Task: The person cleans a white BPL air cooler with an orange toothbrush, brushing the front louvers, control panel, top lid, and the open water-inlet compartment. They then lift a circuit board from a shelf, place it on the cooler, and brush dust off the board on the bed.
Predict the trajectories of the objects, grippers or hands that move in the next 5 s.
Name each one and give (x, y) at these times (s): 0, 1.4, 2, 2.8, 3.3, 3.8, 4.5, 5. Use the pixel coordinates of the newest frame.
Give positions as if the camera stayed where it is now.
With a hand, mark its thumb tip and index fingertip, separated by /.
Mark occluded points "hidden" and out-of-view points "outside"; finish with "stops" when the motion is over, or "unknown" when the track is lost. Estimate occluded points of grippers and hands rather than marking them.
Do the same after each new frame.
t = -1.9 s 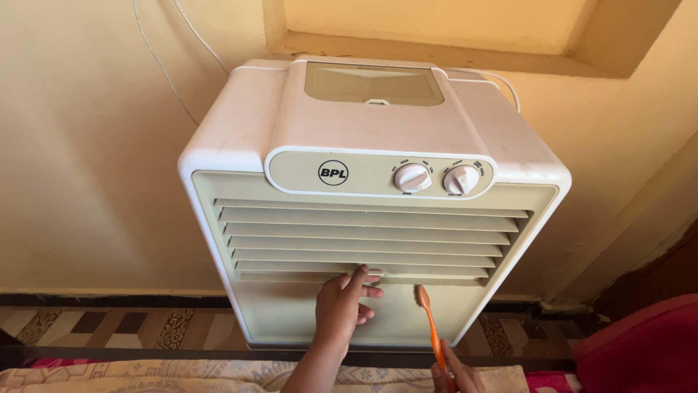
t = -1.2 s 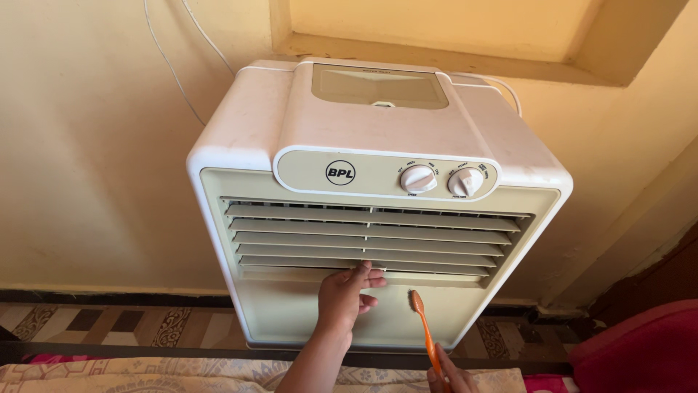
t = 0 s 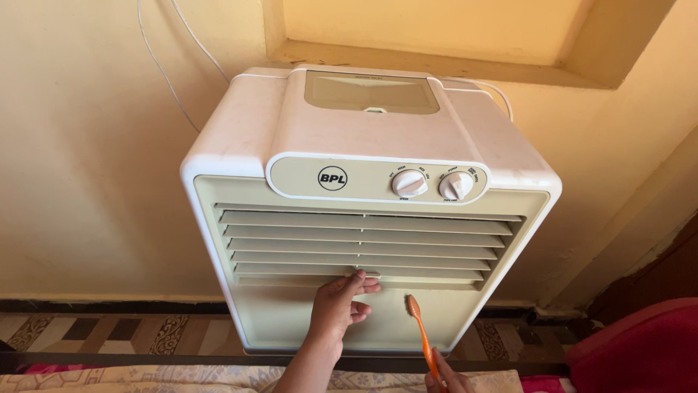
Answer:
orange toothbrush: (425, 342) (409, 317) (437, 305) (505, 323) (497, 320) (407, 298) (413, 299) (339, 295)
left hand: (360, 270)/(374, 281) (327, 336)/(321, 283) (324, 345)/(326, 285) (324, 344)/(323, 284) (324, 341)/(322, 283) (322, 337)/(328, 285) (324, 335)/(331, 283) (284, 314)/(289, 281)
right hand: (429, 365)/(437, 344) (436, 338)/(424, 324) (469, 325)/(456, 305) (536, 348)/(522, 325) (532, 345)/(516, 319) (442, 309)/(424, 298) (444, 311)/(429, 298) (370, 301)/(353, 289)

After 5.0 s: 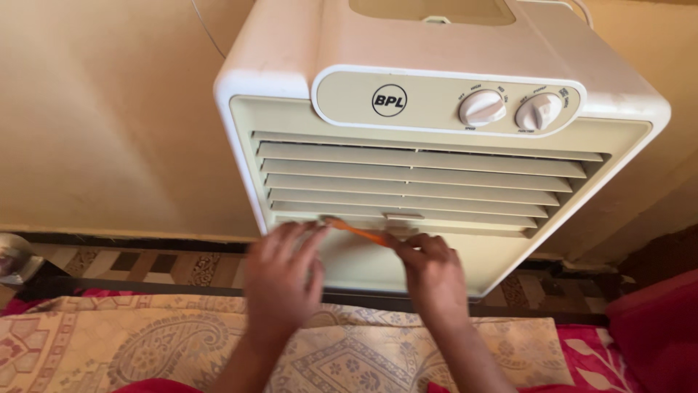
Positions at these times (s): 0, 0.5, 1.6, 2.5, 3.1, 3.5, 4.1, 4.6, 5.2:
orange toothbrush: (372, 237) (353, 235) (359, 236) (378, 155) (453, 158) (450, 112) (424, 72) (414, 51) (363, 6)
left hand: (319, 252)/(323, 220) (342, 97)/(318, 44) (339, 113)/(315, 54) (334, 114)/(313, 56) (331, 114)/(313, 59) (326, 106)/(310, 55) (351, 51)/outside (341, 61)/outside (326, 62)/outside
right hand: (404, 243)/(387, 231) (381, 249)/(363, 230) (387, 249)/(374, 238) (403, 210)/(391, 160) (456, 210)/(461, 158) (495, 164)/(473, 116) (466, 99)/(426, 62) (456, 53)/(415, 40) (391, 9)/(359, 4)

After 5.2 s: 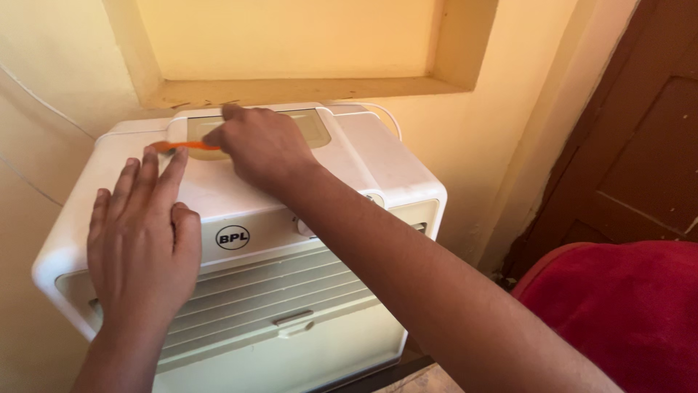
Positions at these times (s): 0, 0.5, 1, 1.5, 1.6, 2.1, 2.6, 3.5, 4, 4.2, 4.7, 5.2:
orange toothbrush: (207, 145) (234, 138) (240, 139) (167, 116) (162, 107) (200, 159) (152, 145) (234, 156) (204, 161) (204, 162) (138, 176) (129, 165)
left hand: (175, 207)/(175, 150) (174, 211)/(172, 148) (174, 206)/(179, 160) (177, 109)/(137, 85) (177, 113)/(122, 82) (185, 155)/(211, 148) (136, 156)/(163, 141) (217, 165)/(234, 153) (187, 173)/(210, 157) (185, 180)/(207, 163) (117, 183)/(137, 169) (105, 177)/(106, 181)
right hand: (235, 144)/(205, 143) (250, 142)/(226, 137) (258, 138)/(235, 131) (204, 153)/(173, 96) (217, 159)/(186, 105) (292, 138)/(298, 102) (292, 147)/(289, 124) (269, 151)/(285, 140) (261, 157)/(272, 146) stops

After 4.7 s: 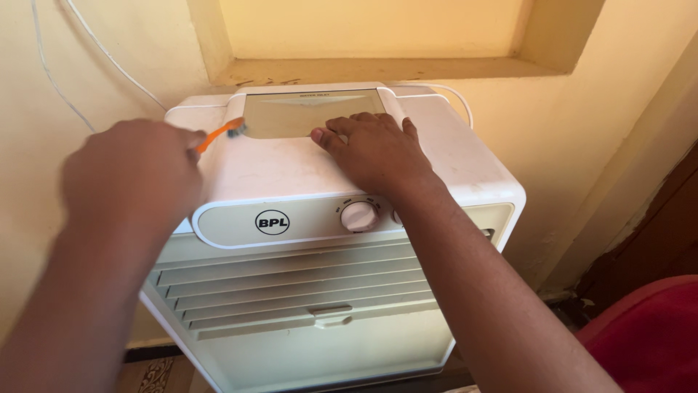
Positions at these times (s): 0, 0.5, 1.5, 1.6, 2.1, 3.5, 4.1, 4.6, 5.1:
orange toothbrush: (201, 147) (196, 136) (159, 184) (186, 149) (153, 194) (244, 125) (397, 91) (391, 83) (387, 83)
beige hinged cooler lid: (310, 112) (310, 112) (310, 112) (310, 112) (310, 112) (310, 112) (310, 112) (338, 106) (320, 64)
left hand: (181, 153)/(201, 141) (174, 146)/(176, 151) (150, 196)/(144, 203) (166, 179)/(162, 175) (152, 208)/(159, 195) (237, 130)/(248, 125) (369, 92)/(357, 76) (329, 137)/(342, 122) (299, 29)/(312, 30)
right hand: (318, 131)/(330, 126) (319, 134)/(334, 127) (316, 135)/(331, 130) (316, 134)/(329, 129) (316, 133)/(329, 130) (330, 133)/(344, 101) (401, 77)/(380, 94) (392, 77)/(374, 106) (383, 79)/(366, 110)

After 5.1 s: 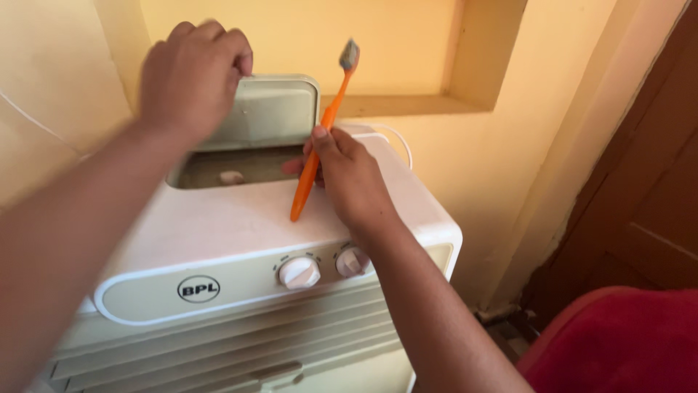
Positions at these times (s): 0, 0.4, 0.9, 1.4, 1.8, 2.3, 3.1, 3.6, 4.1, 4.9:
orange toothbrush: (324, 129) (319, 131) (329, 131) (280, 74) (246, 90) (289, 102) (296, 102) (278, 108) (263, 119) (291, 99)
beige hinged cooler lid: (253, 111) (242, 104) stops
left hand: (231, 74)/(246, 75) (227, 115)/(217, 89) (179, 86)/(152, 51) (257, 187)/(213, 140) (259, 195)/(220, 146) (259, 195)/(222, 150) stops
right hand: (320, 126)/(305, 155) (317, 128)/(304, 160) (325, 123)/(312, 155) (291, 92)/(293, 77) (278, 114)/(253, 89) (317, 125)/(292, 100) (316, 136)/(297, 100) (314, 138)/(281, 107) (308, 139)/(273, 116) (315, 128)/(300, 96)

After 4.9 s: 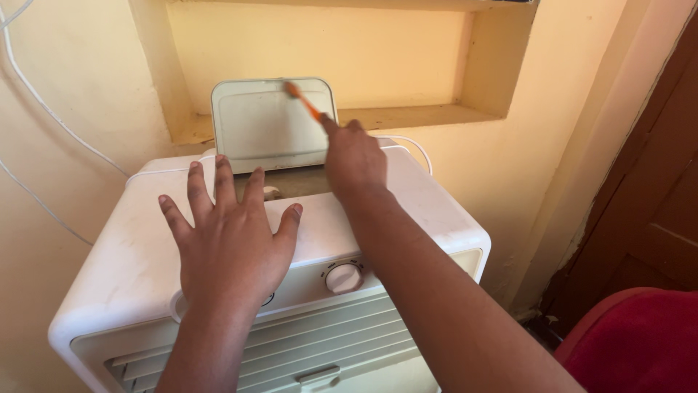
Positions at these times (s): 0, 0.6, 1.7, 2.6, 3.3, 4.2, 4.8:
orange toothbrush: (317, 116) (284, 124) (328, 133) (276, 117) (312, 95) (361, 107) (380, 122)
right hand: (341, 142)/(325, 113) (321, 153)/(298, 119) (338, 142)/(333, 131) (308, 120)/(283, 113) (351, 103)/(325, 96) (397, 115)/(373, 108) (409, 134)/(394, 125)

